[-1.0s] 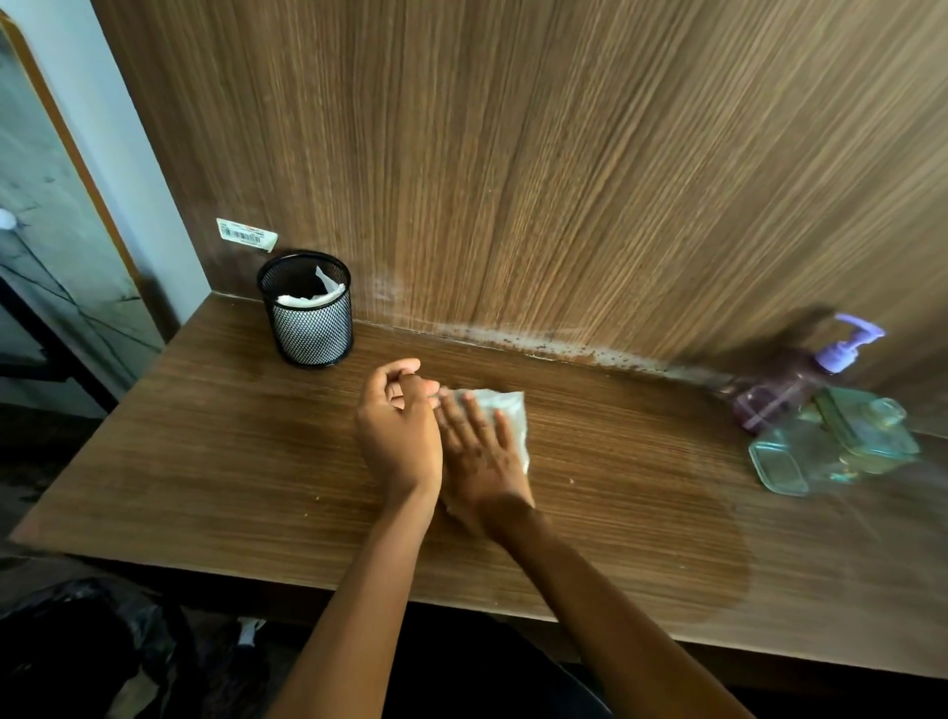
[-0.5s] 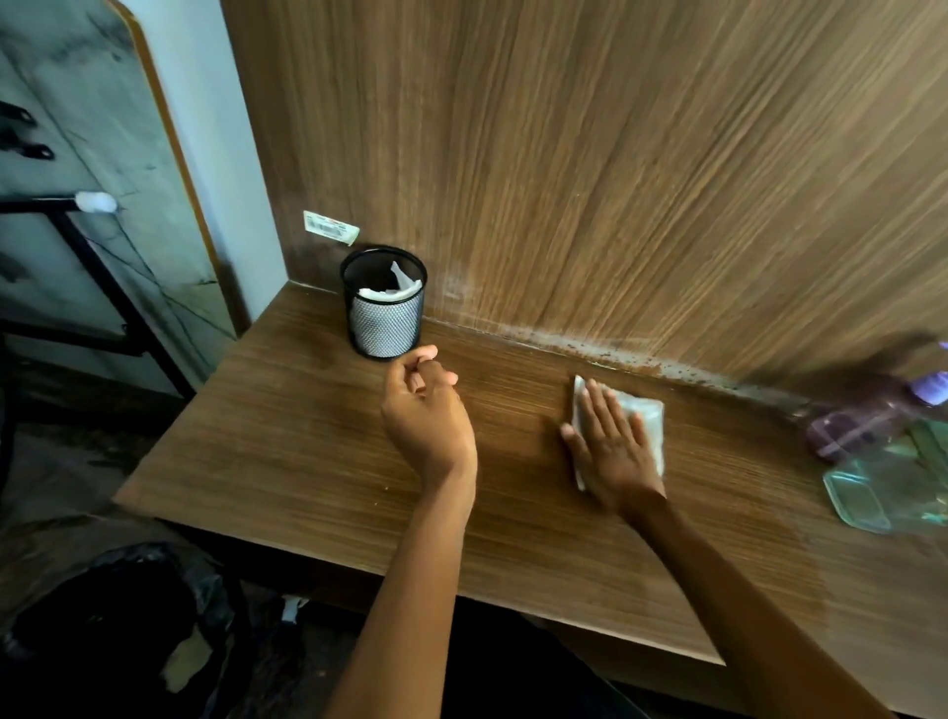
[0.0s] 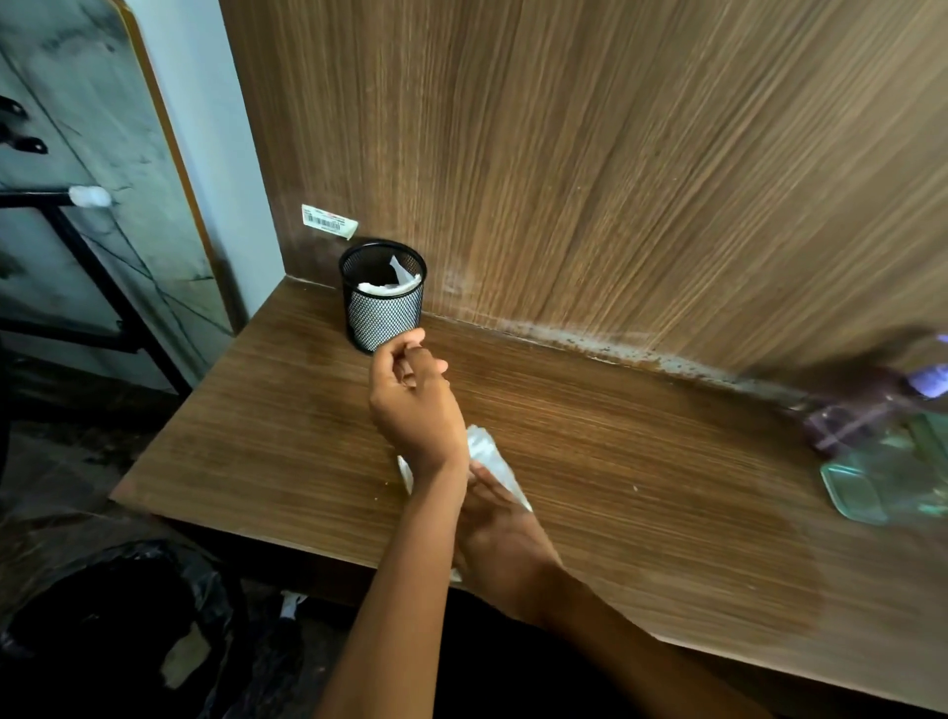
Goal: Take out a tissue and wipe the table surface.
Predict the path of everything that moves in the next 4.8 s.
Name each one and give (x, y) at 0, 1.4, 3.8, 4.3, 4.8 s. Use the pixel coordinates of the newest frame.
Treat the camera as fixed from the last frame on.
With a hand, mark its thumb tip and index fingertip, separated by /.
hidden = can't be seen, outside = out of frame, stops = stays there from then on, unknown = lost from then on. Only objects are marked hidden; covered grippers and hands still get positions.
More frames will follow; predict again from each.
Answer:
white tissue: (471, 486) (647, 539) hidden (643, 421) (650, 520)
left hand: (409, 352)/(419, 334) (434, 346)/(444, 330) (444, 334)/(462, 316) (459, 338)/(481, 323) (483, 367)/(505, 355)
right hand: (437, 519)/(433, 486) (599, 533)/(579, 484) unknown

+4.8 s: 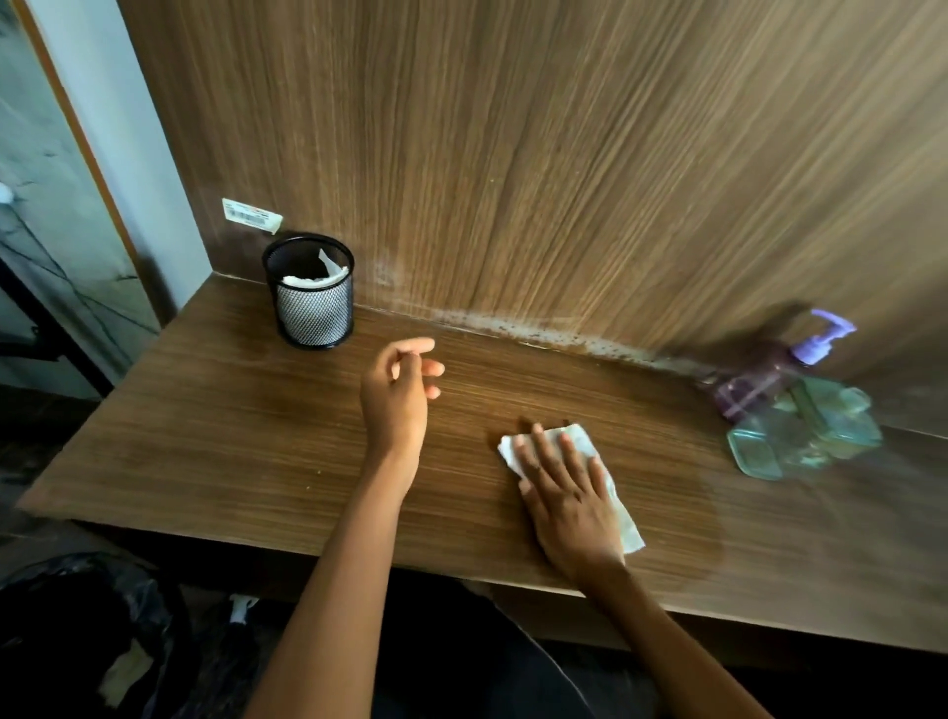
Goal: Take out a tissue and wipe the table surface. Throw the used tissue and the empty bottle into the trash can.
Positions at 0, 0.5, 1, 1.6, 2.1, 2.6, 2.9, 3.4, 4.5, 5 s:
white tissue: (572, 489) (508, 518) (308, 551) outside outside hidden hidden hidden hidden hidden
clear green-tinted square bottle: (803, 430) (803, 430) (803, 430) (803, 430) (803, 430) (803, 430) (803, 430) (773, 422) outside (28, 667)
left hand: (411, 354)/(432, 342) (444, 443)/(481, 436) (252, 611)/(256, 551) outside outside (383, 505)/(408, 502) (619, 501)/(637, 507) (629, 505)/(663, 505) outside (18, 684)/outside
right hand: (527, 480)/(523, 430) (494, 501)/(469, 473) (355, 549)/(289, 502) outside outside (598, 484)/(578, 476) (837, 436)/(890, 432) (778, 421)/(848, 406) (35, 544)/(38, 466) (38, 512)/(38, 472)

